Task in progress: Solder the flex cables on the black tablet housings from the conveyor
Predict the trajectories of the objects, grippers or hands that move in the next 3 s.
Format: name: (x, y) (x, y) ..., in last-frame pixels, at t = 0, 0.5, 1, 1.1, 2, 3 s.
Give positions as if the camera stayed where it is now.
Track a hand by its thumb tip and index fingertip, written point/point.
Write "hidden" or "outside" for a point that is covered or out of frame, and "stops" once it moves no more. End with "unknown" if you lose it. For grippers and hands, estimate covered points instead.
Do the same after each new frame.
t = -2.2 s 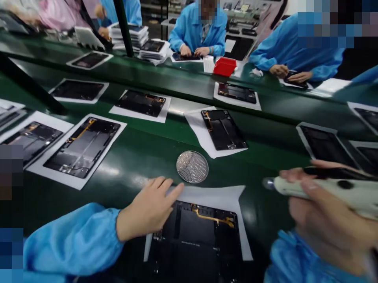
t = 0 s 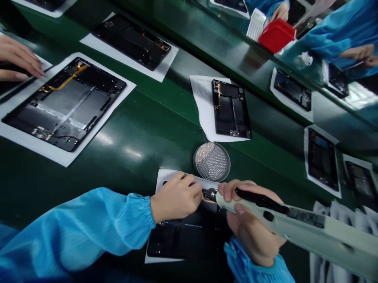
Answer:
white electric screwdriver: (298, 226) (282, 219) (274, 216) (272, 216) (291, 183) (283, 218)
left hand: (200, 195)/(196, 194) (197, 203)/(192, 199) (196, 205)/(192, 201) (197, 206)/(192, 201) (199, 204)/(202, 192) (195, 191)/(191, 194)
right hand: (234, 201)/(241, 187) (229, 199)/(234, 185) (227, 199)/(233, 185) (225, 198)/(231, 186) (239, 170)/(248, 159) (226, 199)/(232, 184)

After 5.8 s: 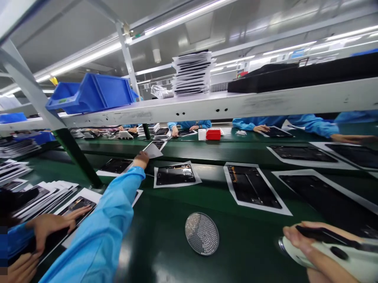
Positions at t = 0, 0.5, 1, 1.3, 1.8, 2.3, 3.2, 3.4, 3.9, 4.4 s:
white electric screwdriver: hidden hidden hidden (248, 231) (222, 223) (221, 223) (222, 226) (220, 243) (211, 243) (208, 244)
black tablet housing on white sheet: (154, 148) outside outside outside outside outside outside outside stops
left hand: (155, 158)/(151, 156) (170, 222)/(171, 222) outside outside outside (191, 280)/outside (189, 271)/(191, 280) (195, 275)/(195, 282) (198, 281)/outside outside

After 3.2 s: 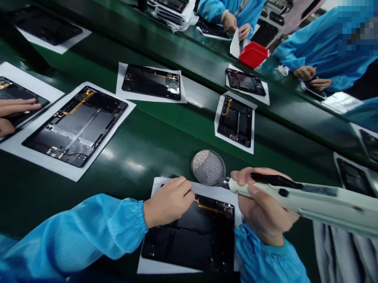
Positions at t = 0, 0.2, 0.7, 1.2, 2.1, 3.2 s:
white electric screwdriver: (304, 200) (305, 227) (271, 212) (262, 210) (281, 189) (281, 203)
left hand: (190, 195)/(187, 198) (192, 196)/(189, 198) (194, 199)/(189, 199) (193, 203)/(186, 203) (191, 207)/(196, 198) (191, 204)/(193, 197)
right hand: (246, 185)/(256, 172) (239, 201)/(248, 187) (219, 196)/(228, 187) (214, 196)/(220, 187) (235, 176)/(242, 167) (240, 190)/(248, 175)

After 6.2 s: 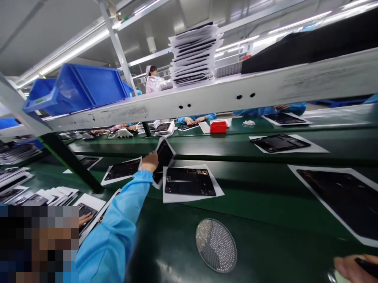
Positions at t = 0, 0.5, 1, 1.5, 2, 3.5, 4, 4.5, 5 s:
white electric screwdriver: hidden hidden outside (237, 249) (234, 248) (234, 277) (239, 279) (245, 280) (244, 257)
black tablet housing on white sheet: (162, 160) (166, 264) outside outside outside outside outside stops
left hand: (163, 158)/(159, 155) (165, 210)/(170, 210) outside outside outside outside outside outside outside

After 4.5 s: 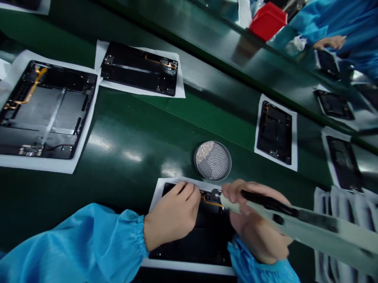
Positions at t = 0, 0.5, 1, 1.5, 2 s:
white electric screwdriver: (301, 226) (300, 201) (301, 200) (300, 200) (286, 225)
right hand: (240, 201)/(250, 188) (239, 181)/(250, 170) (237, 180)/(248, 169) (241, 181)/(250, 168) (224, 203)/(231, 189)

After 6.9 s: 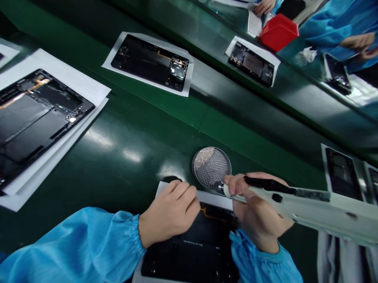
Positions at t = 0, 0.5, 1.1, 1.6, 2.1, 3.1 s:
white electric screwdriver: (304, 207) (305, 211) (339, 279) (326, 272) (302, 256) (318, 234)
left hand: (195, 200)/(195, 200) (194, 200)/(192, 202) (203, 206)/(199, 203) (202, 210)/(195, 208) (201, 212)/(194, 210) (200, 222)/(203, 206)
right hand: (244, 189)/(254, 177) (247, 192)/(257, 180) (259, 233)/(270, 215) (246, 227)/(255, 212) (235, 221)/(243, 206) (258, 203)/(272, 190)

